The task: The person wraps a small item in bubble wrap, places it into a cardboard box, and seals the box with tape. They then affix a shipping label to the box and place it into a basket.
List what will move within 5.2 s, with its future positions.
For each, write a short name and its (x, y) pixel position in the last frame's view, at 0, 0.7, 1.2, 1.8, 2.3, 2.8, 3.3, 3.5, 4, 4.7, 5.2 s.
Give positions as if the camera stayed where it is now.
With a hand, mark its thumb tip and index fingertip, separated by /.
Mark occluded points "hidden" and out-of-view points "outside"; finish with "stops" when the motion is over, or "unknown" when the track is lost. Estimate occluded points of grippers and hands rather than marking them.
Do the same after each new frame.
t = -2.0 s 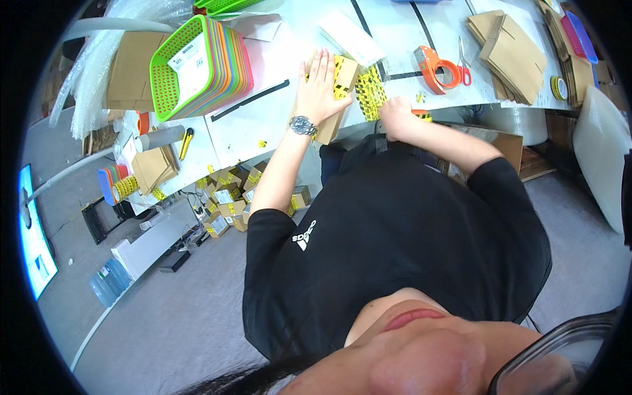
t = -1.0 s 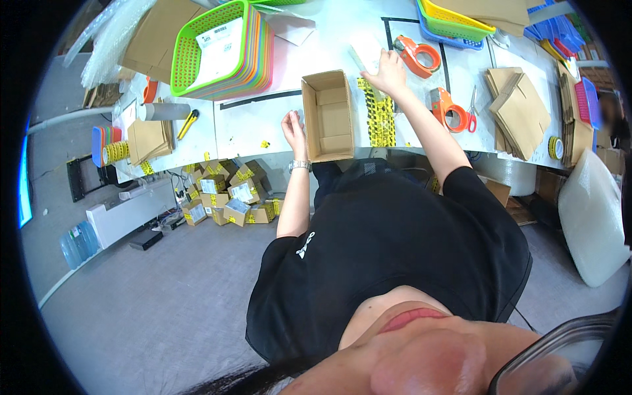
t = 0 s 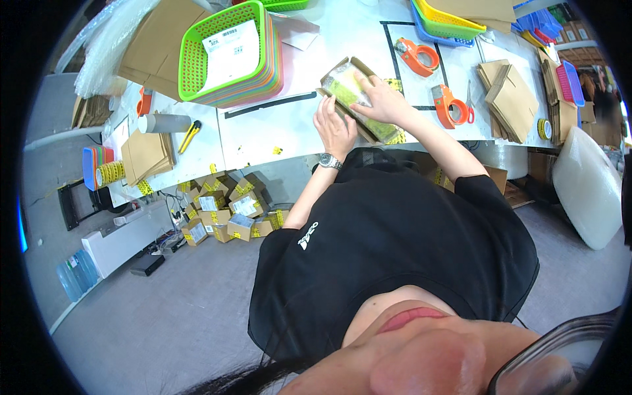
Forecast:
small cardboard box: (361, 101) (361, 102) (358, 101) (361, 97) (368, 128) (368, 128) (368, 128) (368, 128) (368, 128) (357, 99) (363, 99)
left hand: (346, 116)/(335, 97) (356, 120)/(345, 100) (351, 125)/(342, 100) (366, 117)/(352, 93) outside outside outside outside outside (322, 161)/(321, 150) (288, 81)/(272, 68)
right hand: (351, 105)/(357, 72) (359, 120)/(357, 91) (358, 121)/(344, 93) (392, 74)/(386, 62) unknown

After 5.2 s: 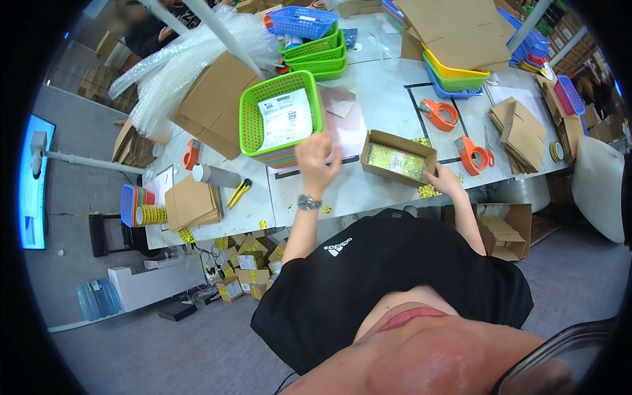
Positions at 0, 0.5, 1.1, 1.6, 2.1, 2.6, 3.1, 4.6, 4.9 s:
orange dispenser with yellow tape: (439, 115) (439, 115) (439, 115) (439, 115) (439, 115) (435, 113) (424, 122) (388, 158) (388, 155)
left hand: (339, 145)/(325, 133) (289, 139)/(287, 127) (377, 173)/(376, 159) (374, 170)/(374, 162) (376, 153)/(372, 132) (389, 173)/(396, 152) (387, 179)/(394, 160) (361, 164)/(355, 158) (367, 167)/(354, 143)
right hand: (424, 172)/(433, 172) (427, 168)/(432, 163) (423, 175)/(432, 157) (415, 180)/(414, 167) (406, 162)/(407, 146) (434, 125)/(436, 115) (431, 139)/(426, 118) (403, 170)/(403, 154) (400, 166)/(402, 152)

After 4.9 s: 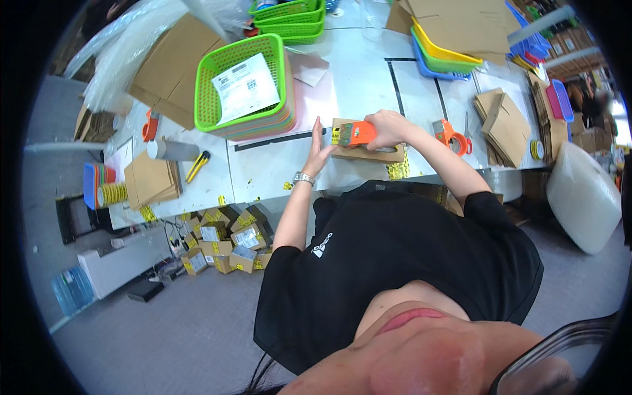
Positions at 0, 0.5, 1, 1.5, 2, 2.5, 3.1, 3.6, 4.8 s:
small cardboard box: (366, 143) (371, 140) (376, 141) (379, 139) (374, 137) (367, 138) (403, 168) stops
orange dispenser with yellow tape: (359, 134) (418, 137) (419, 143) (418, 146) (412, 150) (415, 100) (429, 105) stops
white shipping label: (245, 88) (245, 88) (245, 88) (245, 88) (245, 88) (245, 88) (242, 93) (370, 112) (455, 152)
left hand: (335, 143)/(323, 116) (342, 155)/(339, 123) (342, 153)/(339, 121) (391, 158)/(392, 135) (389, 152)/(394, 134) (397, 140)/(395, 127) (258, 127)/(254, 108) (385, 164)/(394, 147) (444, 149)/(441, 140)
right hand: (372, 147)/(375, 131) (429, 152)/(427, 134) (426, 155)/(423, 140) (425, 162)/(424, 146) (411, 157)/(409, 147) (406, 112)/(414, 93) (406, 118)/(406, 107) (389, 112)/(379, 83) (468, 145)/(469, 137)

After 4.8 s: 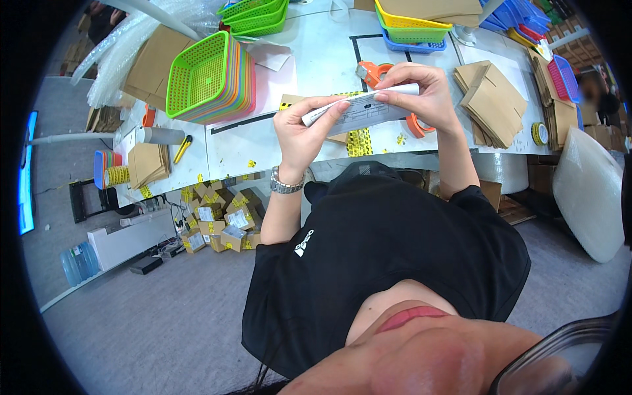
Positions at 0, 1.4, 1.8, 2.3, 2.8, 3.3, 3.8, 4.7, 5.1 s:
white shipping label: (363, 109) (356, 113) (352, 118) (365, 116) (376, 126) (370, 122) (358, 126) (365, 110) (338, 86)
left hand: (342, 104)/(340, 96) (315, 100)/(318, 91) (304, 98)/(313, 95) (303, 93)/(318, 94) (319, 109)/(329, 102) (323, 107)/(332, 102) (296, 104)/(313, 104) (311, 82)/(320, 75) (298, 87)/(300, 78)
right hand: (378, 98)/(378, 88) (387, 83)/(390, 78) (375, 87)/(382, 79) (388, 78)/(410, 76) (399, 91)/(413, 89) (380, 93)/(391, 89) (392, 101)/(409, 92) (374, 87)/(402, 79) (409, 60)/(430, 76)

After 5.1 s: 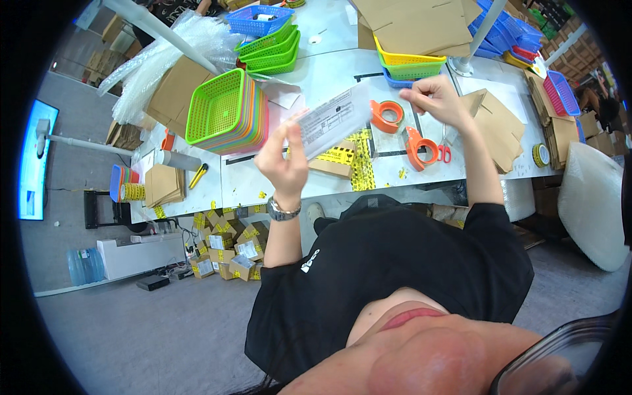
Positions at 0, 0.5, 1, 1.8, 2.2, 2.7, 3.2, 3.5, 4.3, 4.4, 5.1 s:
white shipping label: (331, 120) (364, 108) (376, 122) (375, 143) (376, 146) (373, 153) (373, 157) (373, 153) (372, 149) (372, 151) (364, 141)
left hand: (300, 122)/(301, 114) (372, 120)/(372, 87) (379, 119)/(381, 86) (384, 131)/(383, 116) (377, 135)/(377, 124) (375, 141)/(375, 131) (373, 146)/(372, 136) (366, 141)/(365, 135) (359, 136)/(357, 128) (358, 137)/(358, 128) (350, 122)/(350, 118)
right hand: (398, 95)/(419, 109) (375, 112)/(368, 116) (381, 113)/(375, 111) (386, 121)/(382, 111) (389, 123)/(386, 114) (388, 128)/(385, 122) (386, 136)/(382, 129) (389, 133)/(386, 128) (381, 132)/(378, 128) (381, 131)/(379, 127) (373, 119)/(373, 116)

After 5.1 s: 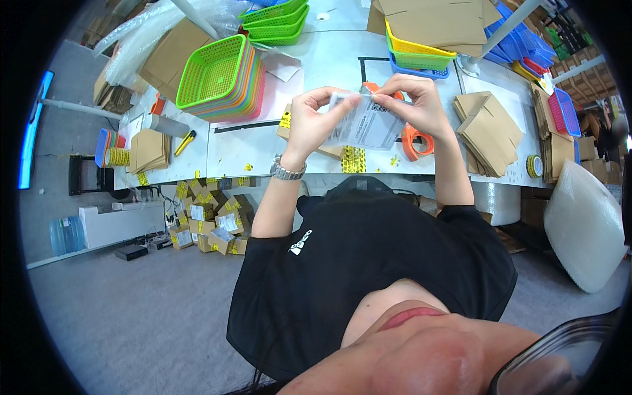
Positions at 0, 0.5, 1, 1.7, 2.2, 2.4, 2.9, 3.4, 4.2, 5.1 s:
small cardboard box: (311, 133) (311, 133) (322, 126) (322, 125) (322, 122) (315, 119) stops
orange dispenser with clear tape: (417, 141) (417, 141) (417, 141) (417, 141) (417, 141) (412, 138) (420, 129) (381, 125) (374, 102) (373, 104)
white shipping label: (365, 120) (331, 102) (320, 127) (321, 120) (321, 118) (314, 116) stops
left hand: (352, 100)/(352, 96) (247, 95)/(260, 100) (323, 139)/(307, 125) (329, 145)/(311, 114) (328, 137)/(304, 108) (305, 124)/(279, 108) (361, 138)/(350, 116) (339, 104)/(357, 115) (287, 151)/(293, 154) (316, 153)/(307, 161)
right hand: (377, 100)/(377, 97) (366, 93)/(366, 97) (349, 128)/(351, 131) (336, 123)/(331, 102) (359, 112)/(366, 89) (410, 130)/(423, 119) (411, 141)/(430, 129) (394, 147)/(389, 114) (402, 107)/(375, 87) (391, 110)/(370, 92)

